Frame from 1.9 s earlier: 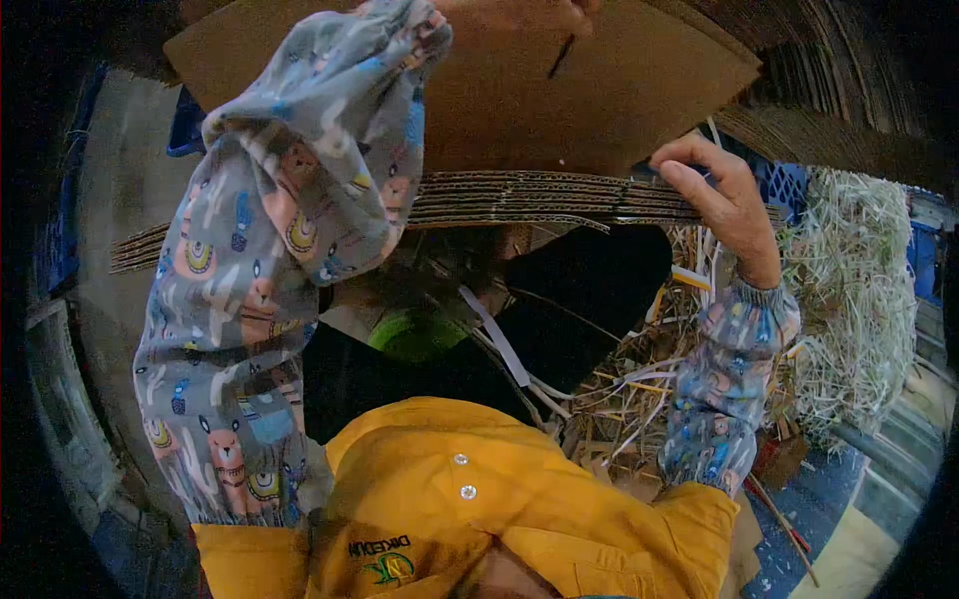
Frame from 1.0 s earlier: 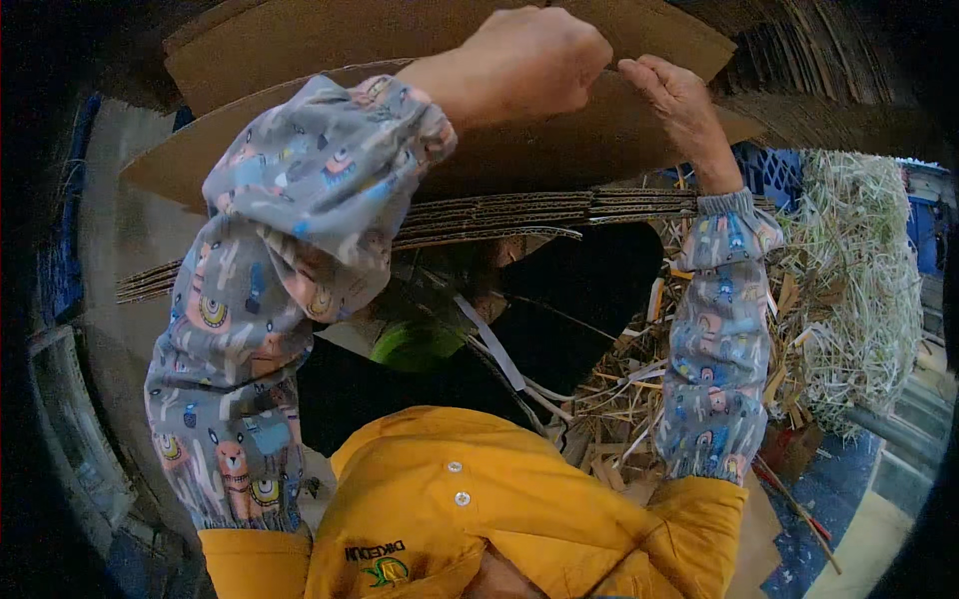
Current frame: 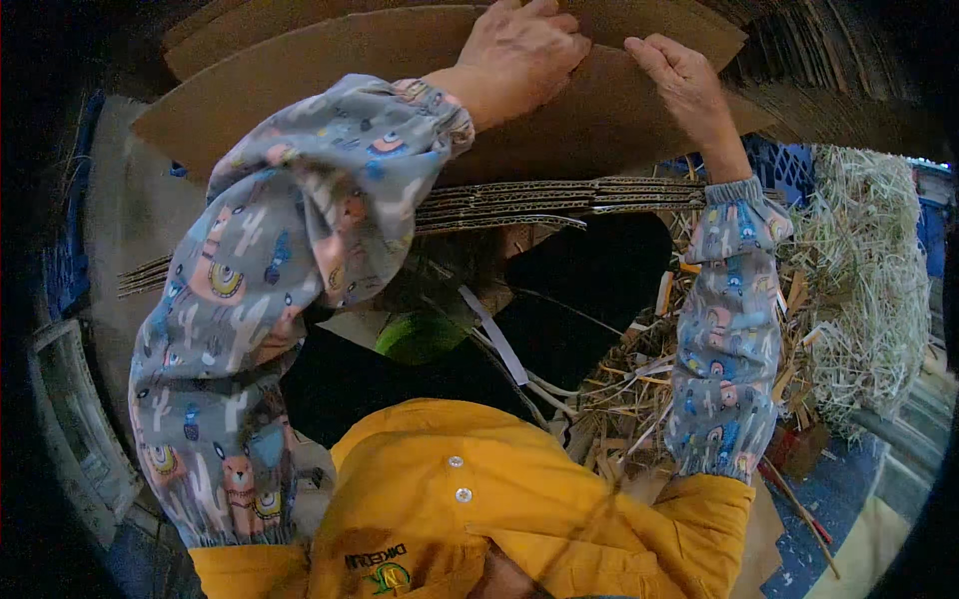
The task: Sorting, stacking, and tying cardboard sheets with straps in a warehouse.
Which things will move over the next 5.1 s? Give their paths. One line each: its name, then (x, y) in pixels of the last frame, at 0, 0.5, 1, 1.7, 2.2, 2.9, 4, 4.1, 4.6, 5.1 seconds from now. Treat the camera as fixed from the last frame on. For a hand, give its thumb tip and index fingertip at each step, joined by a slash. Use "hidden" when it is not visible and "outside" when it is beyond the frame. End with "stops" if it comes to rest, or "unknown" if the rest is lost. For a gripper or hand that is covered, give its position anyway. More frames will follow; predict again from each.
stack of corrugated cardboard sheets: (477, 205) (477, 205) (475, 199) (476, 205) (479, 200) (475, 198) (403, 180) (407, 178) (449, 168) (444, 172)
slotted brown cardboard sheet: hidden hidden hidden (472, 105) (505, 94) (505, 94) hidden hidden hidden hidden
slotted brown cardboard sheet: hidden hidden hidden hidden hidden (478, 110) (443, 40) stops
left hand: (565, 66)/(558, 56) (568, 93)/(531, 85) (457, 182)/(438, 182) (447, 25)/(411, 41) (493, 112)/(471, 105) (436, 70)/(420, 57) (241, 172)/(244, 156) (240, 170)/(242, 155) (239, 154)/(245, 119) (230, 162)/(237, 131)
right hand: (635, 46)/(645, 64) (636, 43)/(642, 59) (657, 212)/(661, 189) (638, 228)/(658, 185) (635, 227)/(659, 183) (641, 218)/(668, 172) (644, 196)/(665, 150) (645, 195)/(664, 150) (725, 174)/(735, 162) (683, 146)/(689, 134)

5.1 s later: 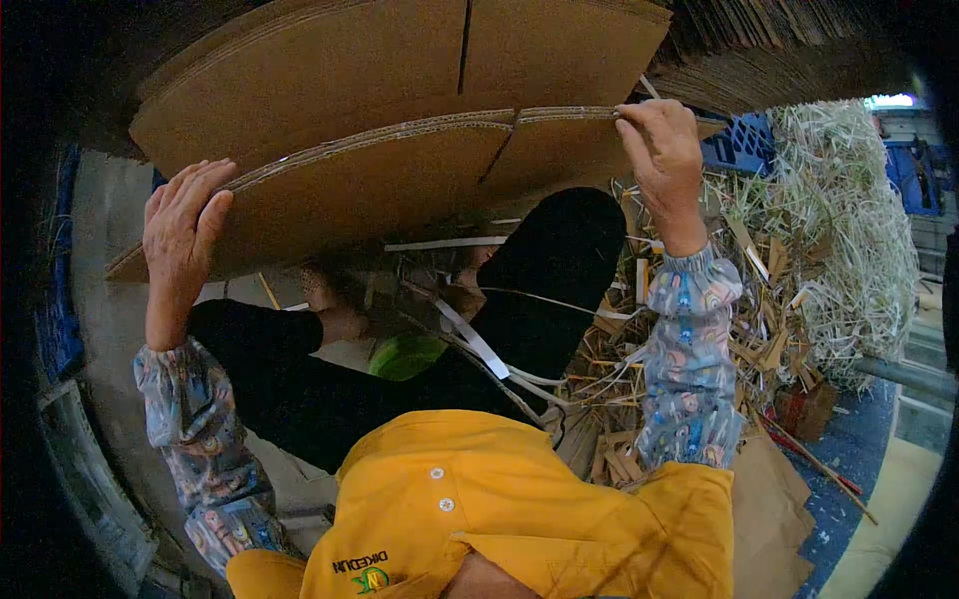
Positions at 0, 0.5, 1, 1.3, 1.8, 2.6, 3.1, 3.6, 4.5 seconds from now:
stack of corrugated cardboard sheets: (412, 177) (408, 188) (404, 192) (403, 186) (400, 187) (400, 188) (335, 177) (293, 213) (306, 199)
left hand: (219, 192)/(221, 164) (218, 195)/(222, 170) (219, 190)/(229, 177) (217, 190)/(229, 171) (212, 203)/(225, 176) (211, 199)/(224, 175) (210, 180)/(224, 151) (241, 166)/(227, 159) (250, 166)/(232, 164)
right hand: (624, 123)/(628, 111) (626, 132)/(630, 123) (625, 132)/(627, 126) (633, 117)/(640, 115) (638, 112)/(638, 99) (640, 101)/(647, 99) (551, 100)/(555, 85) (376, 146)/(361, 129) (368, 125)/(372, 115)

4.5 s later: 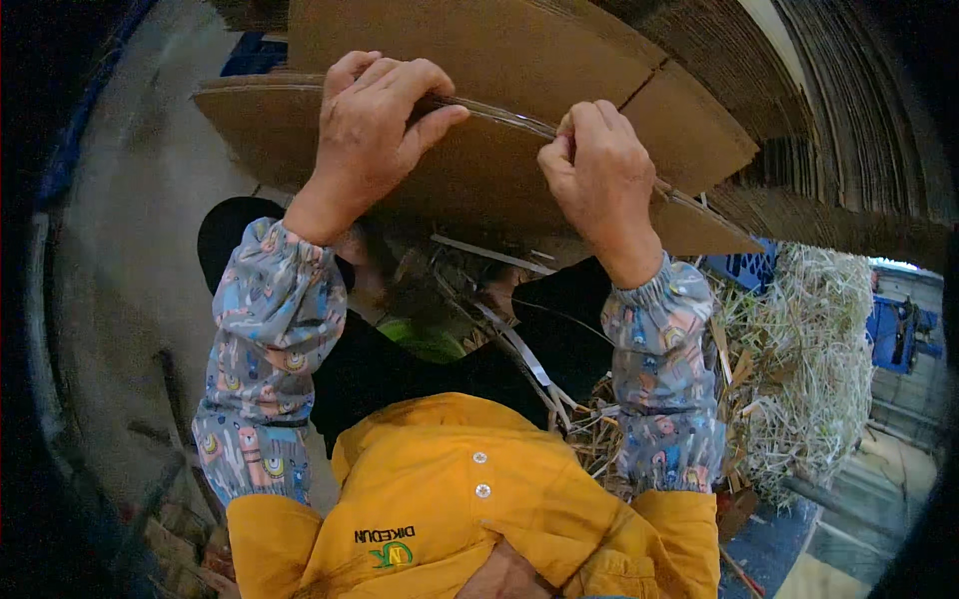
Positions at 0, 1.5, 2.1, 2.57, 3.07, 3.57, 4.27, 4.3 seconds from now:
stack of corrugated cardboard sheets: (487, 165) (478, 171) (477, 159) (472, 151) (471, 158) (477, 164) (477, 155) (481, 152)
left hand: (460, 107)/(441, 92) (468, 106)/(458, 93) (456, 105)/(467, 77) (447, 100)/(465, 81) (450, 104)/(469, 88) (454, 107)/(466, 88) (442, 117)/(460, 95) (448, 116)/(465, 93)
right hand: (561, 141)/(572, 137) (587, 129)/(595, 124) (549, 118)/(556, 106) (524, 102)/(538, 101) (525, 103)/(539, 96) (575, 123)/(585, 119) (594, 52)/(600, 49) (608, 39)/(615, 34)

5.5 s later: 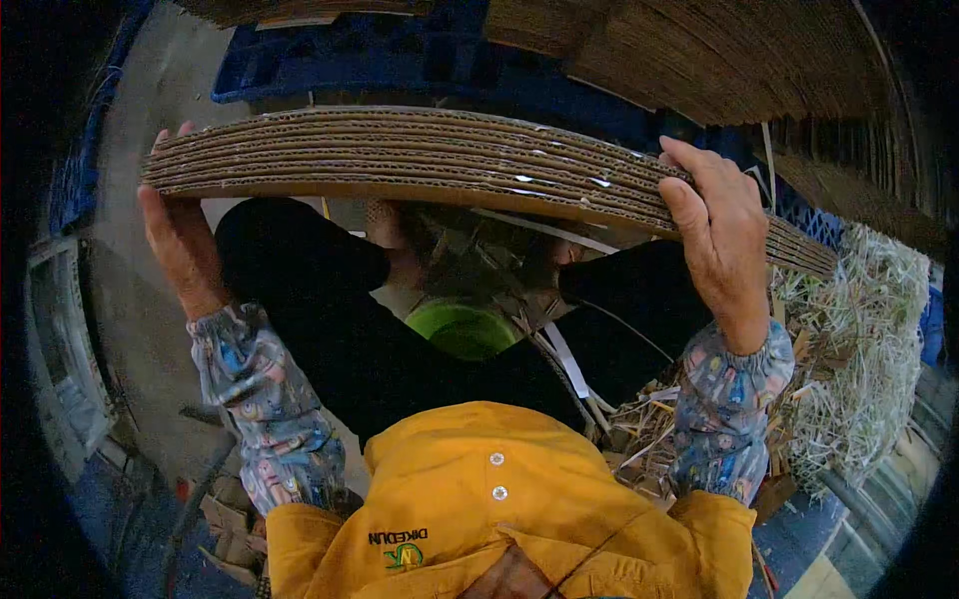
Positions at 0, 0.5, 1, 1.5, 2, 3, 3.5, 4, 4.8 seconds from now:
stack of corrugated cardboard sheets: (465, 159) (466, 169) (452, 170) (455, 166) (468, 169) (464, 169) (475, 152) (459, 153) (492, 153)
left hand: (140, 186)/(159, 142) (158, 183)/(183, 141) (167, 183)/(191, 142) (169, 178)/(191, 137) (166, 179)/(191, 138) (169, 180)/(193, 140) (169, 183)/(191, 145) (168, 174)/(192, 137) (169, 166)/(194, 129)
right hand: (656, 186)/(674, 143) (653, 211)/(667, 169) (621, 198)/(630, 195) (625, 194)/(637, 197) (610, 190)/(627, 187) (646, 167)/(655, 162) (652, 172)/(666, 176) (548, 197)/(553, 181) (567, 176)/(584, 172)

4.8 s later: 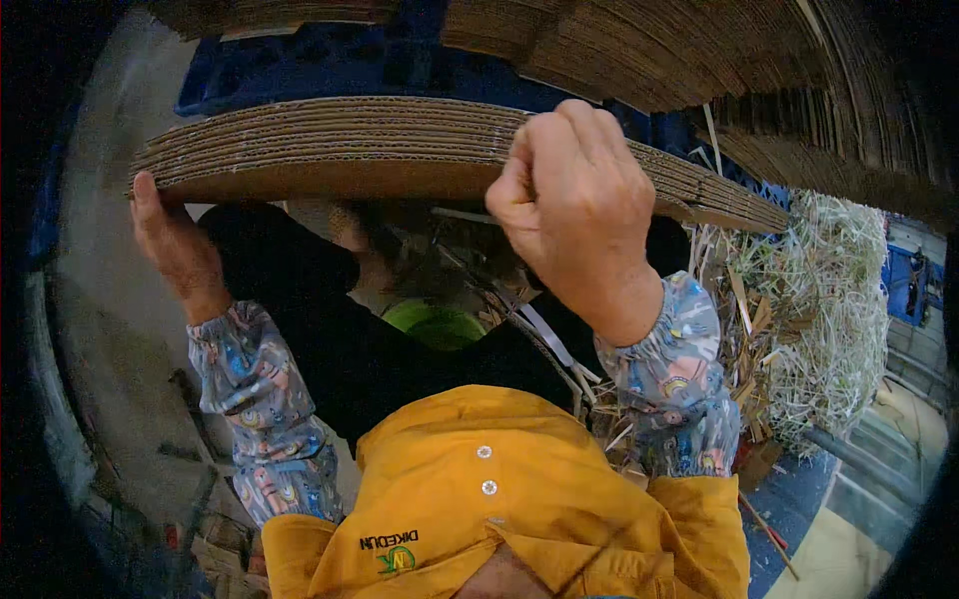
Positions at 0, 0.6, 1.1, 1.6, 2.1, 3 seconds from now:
stack of corrugated cardboard sheets: (450, 147) (414, 147) (425, 149) (427, 146) (452, 143) (510, 169)
left hand: (137, 182)/(158, 146) (142, 189)/(162, 153) (141, 189)/(164, 153) (145, 184)/(153, 157) (455, 177)/(443, 158) (461, 181)/(435, 157)
right hand: (520, 161)/(537, 154) (516, 177)/(526, 168) (509, 174)/(524, 165) (616, 174)/(632, 176) (621, 129)/(631, 133) (609, 142)/(628, 141)

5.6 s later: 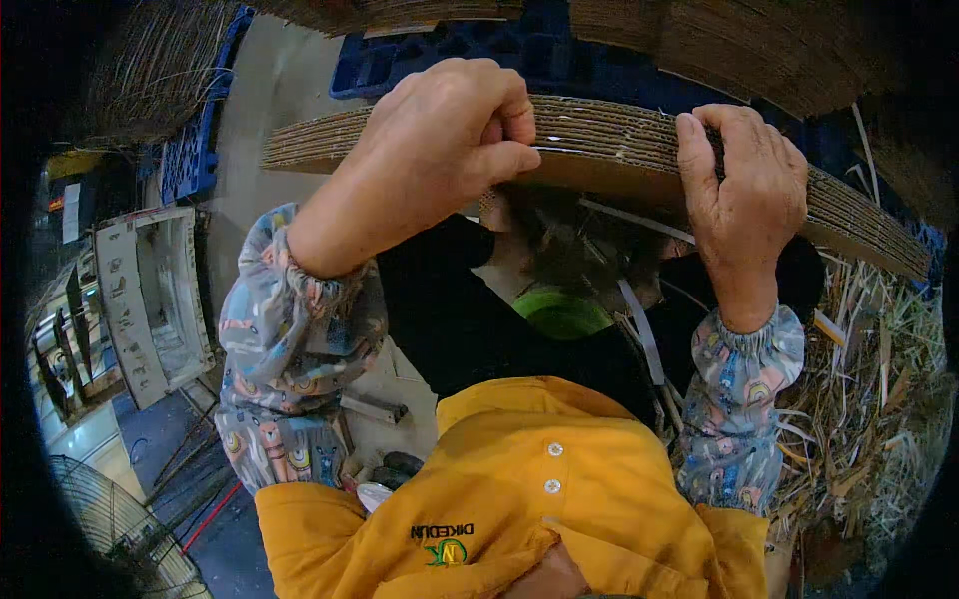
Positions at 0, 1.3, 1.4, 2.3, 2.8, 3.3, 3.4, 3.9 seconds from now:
left hand: (526, 154)/(503, 132) (529, 157)/(510, 134) (529, 158)/(512, 134) (518, 168)/(495, 161) (534, 156)/(513, 139) (541, 156)/(521, 136) (544, 156)/(523, 137) (540, 175)/(509, 172)

